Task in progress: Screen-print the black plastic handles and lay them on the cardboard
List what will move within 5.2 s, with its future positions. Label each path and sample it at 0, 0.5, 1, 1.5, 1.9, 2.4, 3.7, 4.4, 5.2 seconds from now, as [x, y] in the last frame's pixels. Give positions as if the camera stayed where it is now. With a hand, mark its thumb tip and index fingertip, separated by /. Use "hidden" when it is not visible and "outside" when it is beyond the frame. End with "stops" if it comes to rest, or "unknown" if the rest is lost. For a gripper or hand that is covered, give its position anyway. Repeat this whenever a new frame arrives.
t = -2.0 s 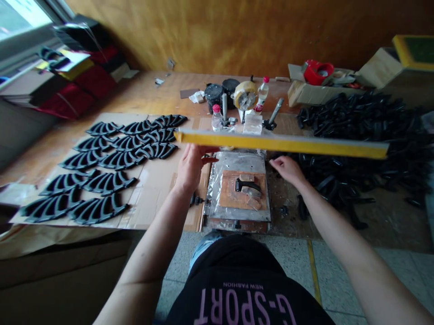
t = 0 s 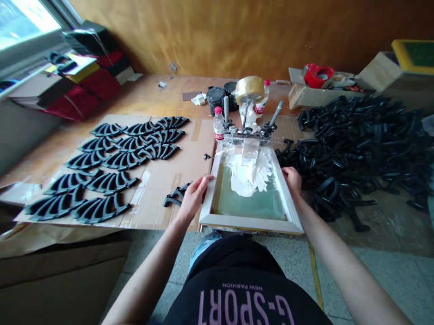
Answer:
screen-printing frame with yellow edge: [250, 188] [243, 185] [243, 185] [282, 132] [263, 128] [263, 128] [251, 185] [244, 185] [286, 146]
small ink-covered squeegee: [250, 150] [244, 188] [247, 183] hidden hidden hidden [247, 146] [245, 184] [248, 127]
black plastic handle: hidden hidden hidden [248, 187] [220, 198] [167, 205] [163, 207] stops
left hand: [207, 178]/[213, 177] [216, 191]/[213, 184] [216, 191]/[212, 183] [193, 136]/[206, 132] [221, 197]/[227, 200] [175, 203]/[176, 213] [201, 171]/[214, 175] [216, 193]/[214, 186] [197, 139]/[211, 137]

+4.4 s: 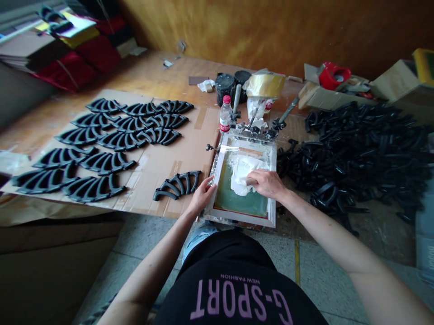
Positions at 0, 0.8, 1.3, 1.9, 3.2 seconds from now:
screen-printing frame with yellow edge: [244, 181] [293, 146] [256, 132] stops
small ink-covered squeegee: [251, 180] [264, 115] stops
black plastic handle: [170, 187] [170, 187] [170, 187] [155, 184] [149, 152]
black plastic handle: [163, 192] [163, 192] [163, 192] [147, 189] [139, 152]
bunch of nested black handles: [187, 181] [187, 181] [187, 181] [174, 179] [165, 158]
black plastic handle: hidden [248, 182] [207, 192] [196, 176] [190, 181]
left hand: [216, 186]/[214, 178] [207, 126]/[221, 126] [210, 188]/[217, 194] [161, 187]/[168, 196] [171, 174]/[169, 165]
right hand: [254, 185]/[248, 186] [265, 173]/[269, 172] [216, 192]/[220, 193] [186, 186]/[190, 182] [189, 185]/[189, 183]

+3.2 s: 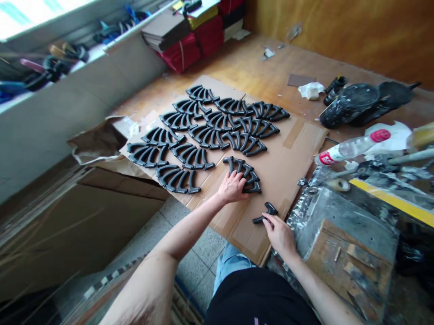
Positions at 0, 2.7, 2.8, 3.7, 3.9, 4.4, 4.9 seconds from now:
screen-printing frame with yellow edge: [397, 206] [397, 206] [397, 206] [346, 260] [329, 241] [327, 242] [349, 261]
small ink-covered squeegee: outside outside outside outside [400, 241] [392, 293] outside
black plastic handle: [238, 168] [252, 182] stops
black plastic handle: [231, 165] [249, 185] stops
black plastic handle: [266, 214] [334, 276] [349, 291] stops
left hand: [246, 195]/[245, 183] [284, 219]/[278, 211] [296, 218]/[288, 209] [358, 269]/[334, 239] [323, 249]/[309, 222] [322, 249]/[310, 228] [364, 264]/[340, 239]
right hand: [265, 220]/[261, 214] [397, 298]/[383, 276] [370, 281]/[352, 262] outside [403, 255]/[417, 242] [389, 300]/[371, 289] outside

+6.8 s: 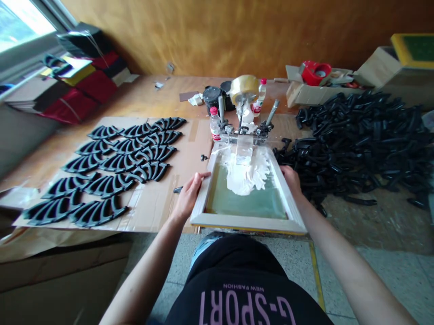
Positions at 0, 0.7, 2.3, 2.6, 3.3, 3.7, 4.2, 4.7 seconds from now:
screen-printing frame with yellow edge: [245, 187] [240, 187] [263, 134] [263, 134] [241, 185] [240, 185] [241, 185] [274, 140]
small ink-covered squeegee: [244, 147] [243, 186] [246, 118] [246, 118] [246, 118] [243, 193] [243, 189] [246, 121]
black plastic handle: hidden hidden [284, 178] [250, 184] hidden hidden hidden [160, 203]
left hand: [201, 175]/[209, 175] [214, 191]/[211, 184] unknown
right hand: [275, 171]/[273, 170] [246, 192]/[242, 193] [286, 180]/[287, 174] [255, 185]/[249, 181] [260, 161]/[260, 149] [249, 193]/[244, 195] [242, 191]/[236, 187] [259, 173]/[262, 175]

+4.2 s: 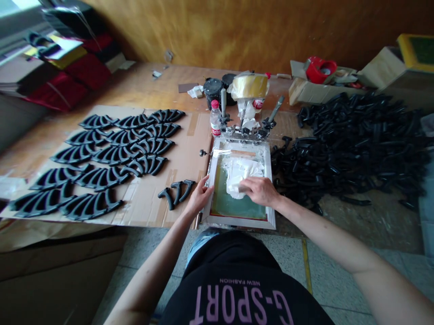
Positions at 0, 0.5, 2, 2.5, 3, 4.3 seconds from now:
screen-printing frame with yellow edge: [240, 182] [278, 138] [278, 134] [252, 178] [247, 183] [244, 185]
small ink-covered squeegee: [243, 187] [251, 116] [251, 116] [251, 116] [251, 116] [244, 149]
left hand: [215, 187]/[209, 177] [190, 132]/[207, 132] [188, 128]/[209, 132] [193, 158]/[208, 161] [199, 167]/[209, 168] [201, 173]/[208, 172]
right hand: [242, 188]/[236, 184] [259, 170]/[262, 173] [246, 187]/[241, 184] unknown

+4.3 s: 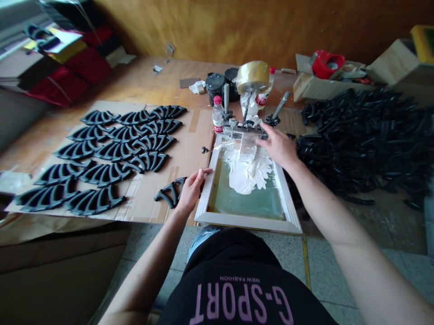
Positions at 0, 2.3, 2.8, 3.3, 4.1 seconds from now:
screen-printing frame with yellow edge: [247, 183] [233, 124] stops
small ink-covered squeegee: [248, 146] [254, 110] stops
black plastic handle: [182, 182] [176, 181] [153, 182] [151, 181] [155, 185]
black plastic handle: [174, 188] [166, 182] [143, 180] [144, 179] [147, 185]
black plastic handle: [169, 191] [156, 184] [134, 181] [136, 179] [140, 186]
black plastic handle: [163, 196] [145, 187] [124, 183] [128, 181] [132, 188]
black plastic handle: hidden [185, 182] [161, 183] [159, 183] [162, 185]
left hand: [204, 170]/[211, 169] [179, 195]/[173, 188] [151, 194]/[145, 187] [161, 189]/[154, 181] [209, 183]/[206, 180]

